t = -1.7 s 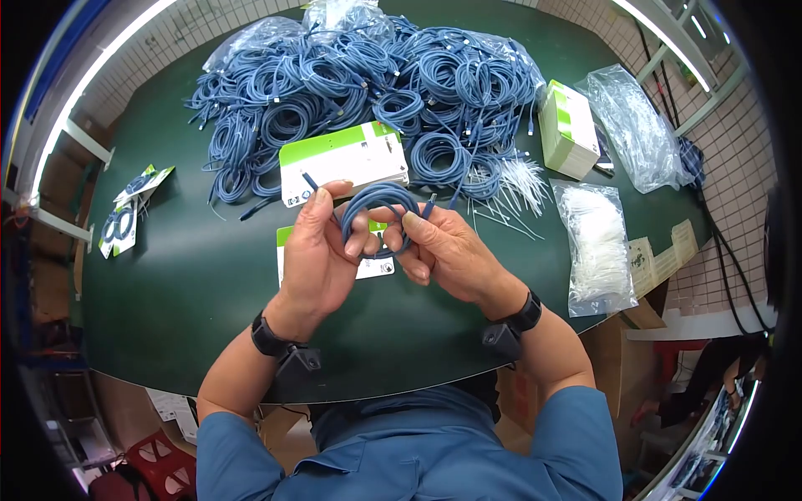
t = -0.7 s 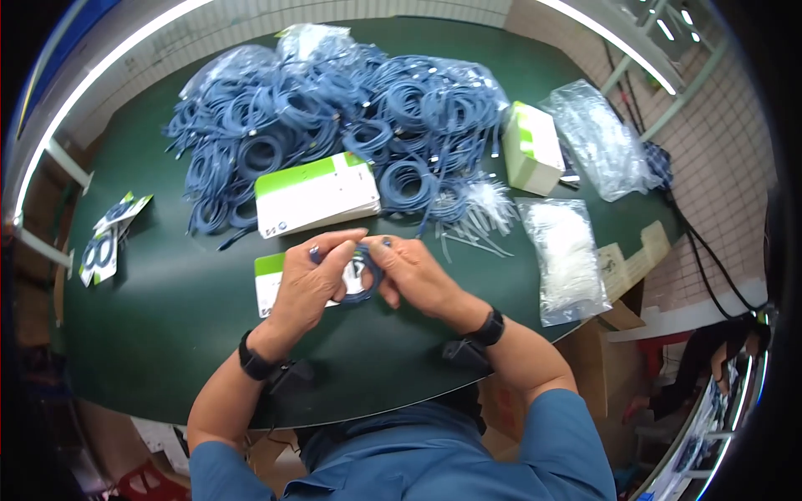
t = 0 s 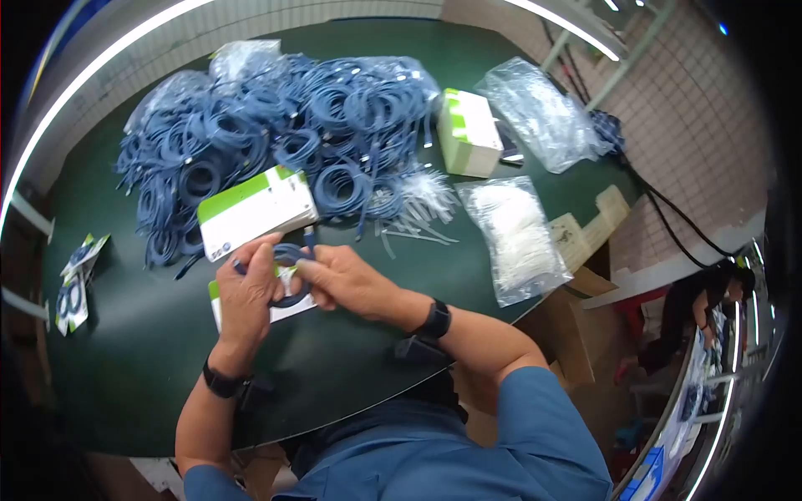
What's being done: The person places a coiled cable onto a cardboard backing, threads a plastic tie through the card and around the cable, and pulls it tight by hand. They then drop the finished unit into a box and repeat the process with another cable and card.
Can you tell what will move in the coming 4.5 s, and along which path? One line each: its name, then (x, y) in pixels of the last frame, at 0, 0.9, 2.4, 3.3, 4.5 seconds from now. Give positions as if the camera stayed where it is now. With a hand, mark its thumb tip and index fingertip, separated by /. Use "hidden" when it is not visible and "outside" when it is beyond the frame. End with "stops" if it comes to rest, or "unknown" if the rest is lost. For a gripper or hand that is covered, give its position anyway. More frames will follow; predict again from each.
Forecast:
coiled blue cable: (286, 274) (300, 307) (295, 302) (308, 248) (283, 251)
left hand: (266, 247)/(281, 241) (308, 296)/(314, 268) (303, 267)/(298, 279) (294, 281)/(259, 224) (302, 289)/(298, 275)
right hand: (297, 260)/(297, 285) (299, 301)/(319, 319) (298, 294)/(311, 311) (321, 237)/(323, 266) (321, 248)/(314, 218)

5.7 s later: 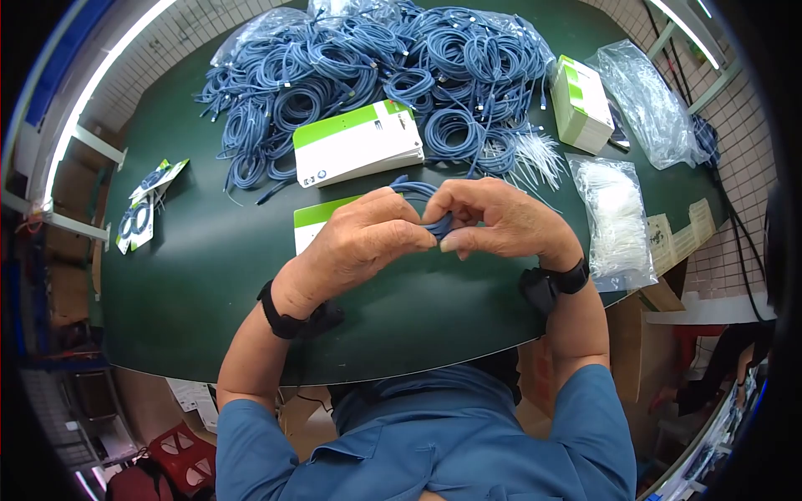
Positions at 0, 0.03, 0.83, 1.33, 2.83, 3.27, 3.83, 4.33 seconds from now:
coiled blue cable: (420, 209) (420, 210) (411, 185) (413, 185) (402, 171) (385, 214) (389, 201) (388, 192)
green and white backing card: (338, 225) (338, 225) (362, 228) (366, 244) (385, 246) (359, 277) (390, 221) (384, 204)
left hand: (417, 251)/(426, 241) (418, 251)/(426, 240) (363, 254)/(352, 203) (362, 276)/(358, 212) (387, 249)/(375, 224) (357, 265)/(378, 261) (387, 239)/(397, 212) (389, 209)/(395, 199)
right hand: (442, 252)/(430, 217) (442, 252)/(429, 219) (428, 225)/(429, 208) (427, 223)/(429, 207) (405, 210)/(408, 197) (394, 253)/(393, 244) (408, 246)/(407, 233) (401, 240)/(399, 221)

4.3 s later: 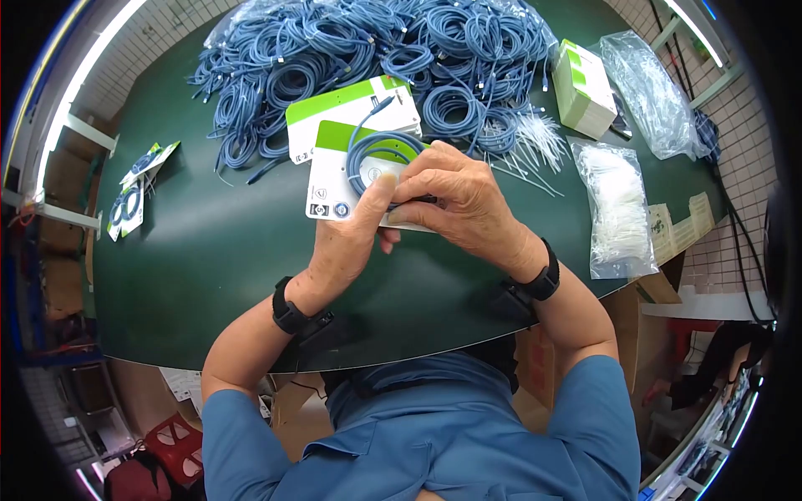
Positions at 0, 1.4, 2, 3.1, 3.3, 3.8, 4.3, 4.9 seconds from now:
coiled blue cable: (385, 165) (373, 176) (343, 154) (410, 254) (466, 299) (491, 341) (492, 349) (491, 350)
green and white backing card: (381, 175) (372, 185) (359, 163) (409, 222) (432, 271) (433, 283) (432, 298) (430, 300)
white plastic zip tie: hidden hidden hidden (503, 124) (465, 138) (464, 164) (472, 226) (467, 223)
left hand: (385, 183)/(392, 173) (367, 181)/(366, 166) (339, 157)/(338, 150) (389, 234)/(388, 213) (411, 267)/(425, 241) (406, 276)/(428, 259) (407, 293)/(436, 276) (409, 294)/(435, 275)
right hand: (398, 217)/(396, 195) (391, 208)/(391, 197) (528, 172)/(537, 168) (499, 124)/(498, 126) (469, 147)/(470, 147) (459, 172)/(460, 162) (443, 242)/(443, 223) (436, 239)/(438, 222)

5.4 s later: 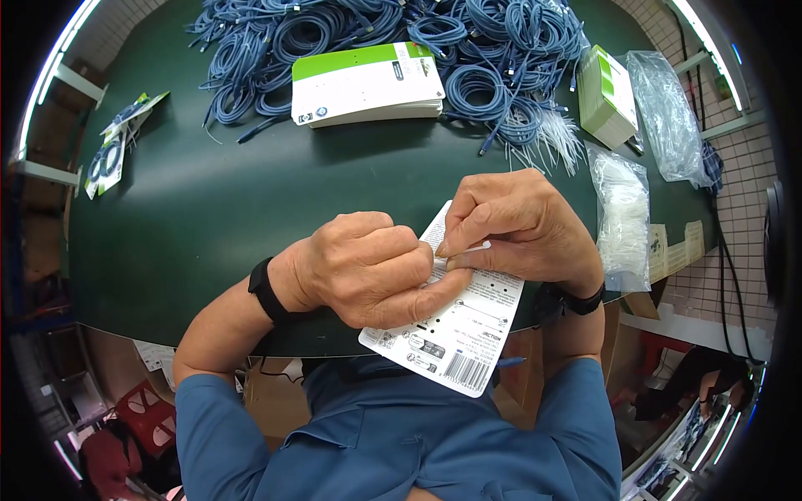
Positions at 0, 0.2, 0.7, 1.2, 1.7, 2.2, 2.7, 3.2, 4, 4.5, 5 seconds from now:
coiled blue cable: (509, 362) (515, 360) (375, 129) (384, 135) (386, 134) (391, 136) (398, 125) (401, 129) (406, 131) (378, 128) (387, 131)
green and white backing card: (447, 301) (448, 293) (383, 117) (382, 119) (377, 119) (378, 127) (386, 112) (392, 109) (400, 119) (386, 121) (391, 126)
white plastic zip tie: (464, 252) (457, 238) (372, 208) (385, 219) (415, 224) (411, 213) (409, 226) (410, 250) (443, 194) hidden hidden
left hand: (429, 282)/(456, 269) (431, 273)/(463, 259) (366, 133)/(359, 112) (365, 134)/(353, 108) (367, 140)/(359, 116) (370, 141)/(371, 131) (378, 133)/(378, 125) (380, 126)/(370, 110) (382, 141)/(378, 121) (371, 148)/(362, 119) (373, 152)/(371, 128)
right hand: (457, 265)/(457, 252) (459, 245)/(458, 227) (420, 216)/(409, 214) (398, 212)/(376, 202) (394, 192)/(385, 186) (387, 188)/(385, 179) (390, 194)/(391, 184) (392, 211)/(388, 201) (397, 198)/(413, 188) (415, 179)/(417, 148) (427, 201)/(412, 178)

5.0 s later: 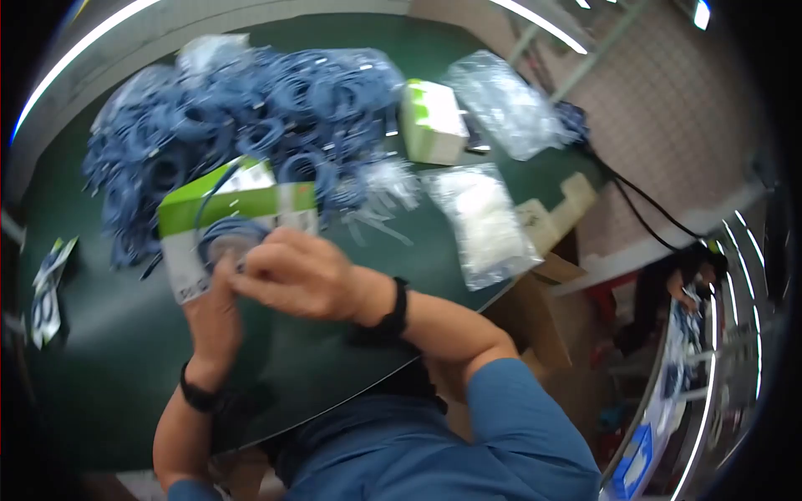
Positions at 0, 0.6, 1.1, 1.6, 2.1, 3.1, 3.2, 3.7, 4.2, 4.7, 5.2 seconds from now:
coiled blue cable: (234, 243) (245, 251) (243, 254) (242, 254) (248, 248) (188, 289) (188, 292) (239, 323) (276, 307) (280, 320) (259, 319)
green and white backing card: (236, 238) (233, 237) (232, 237) (232, 238) (234, 238) (176, 285) (178, 285) (227, 315) (264, 294) (287, 269) (235, 298)
white plastic zip tie: hidden (248, 277) (243, 277) (251, 297) hidden hidden hidden hidden hidden hidden hidden
left hand: (229, 262)/(223, 244) (235, 265)/(231, 251) (236, 264)/(231, 250) (234, 263)/(234, 251) (239, 263)/(240, 243) (187, 304)/(193, 288) (182, 303)/(186, 288) (230, 328)/(231, 320) (263, 309)/(261, 305) (267, 314)/(255, 308) (244, 304)/(235, 315)
right hand: (267, 287)/(240, 277) (268, 303)/(239, 306) (274, 297)/(248, 300) (268, 284)/(249, 283) (279, 259)/(270, 254) (214, 305)/(211, 285) (232, 253)/(243, 226) (315, 167)/(328, 159) (329, 193)/(336, 179) (288, 251)/(297, 239) (243, 271)/(262, 276)

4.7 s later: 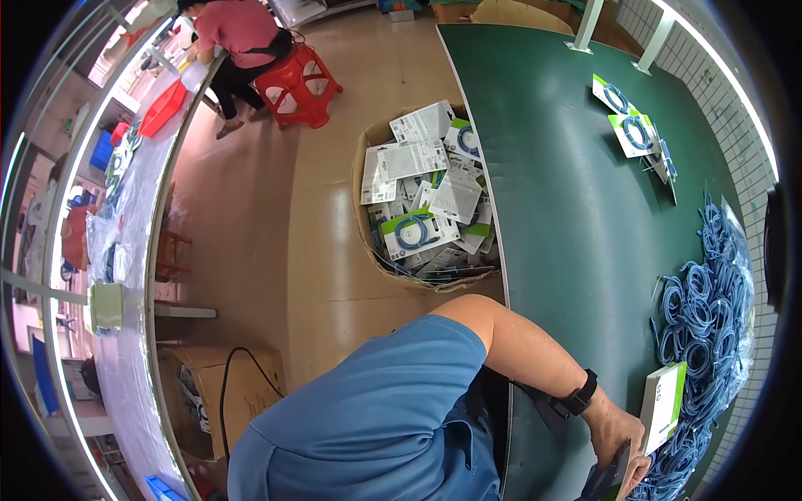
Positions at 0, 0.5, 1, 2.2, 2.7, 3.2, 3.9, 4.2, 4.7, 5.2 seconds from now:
coiled blue cable: (597, 483) (607, 475) (652, 453) (634, 471) (600, 462) hidden hidden hidden hidden (623, 465)
green and white backing card: (612, 476) (623, 459) (650, 448) (635, 471) (605, 471) (599, 462) (602, 466) (600, 467) (613, 466) (626, 464)
left hand: (604, 476)/(610, 466) (619, 467)/(617, 459) (644, 455)/(651, 449) (653, 451)/(677, 424) (605, 452)/(614, 442) (610, 452)/(616, 446) (613, 459)/(617, 455) (609, 459)/(611, 455) (613, 456)/(614, 448) (622, 455)/(627, 454)
right hand: (614, 462)/(616, 467) (635, 476)/(624, 481) outside/(662, 475) (633, 494)/(639, 489) (614, 477)/(626, 472) (617, 466)/(624, 462) (619, 471)/(622, 470) (616, 472)/(621, 471) (615, 470)/(621, 469) (616, 472)/(624, 477)

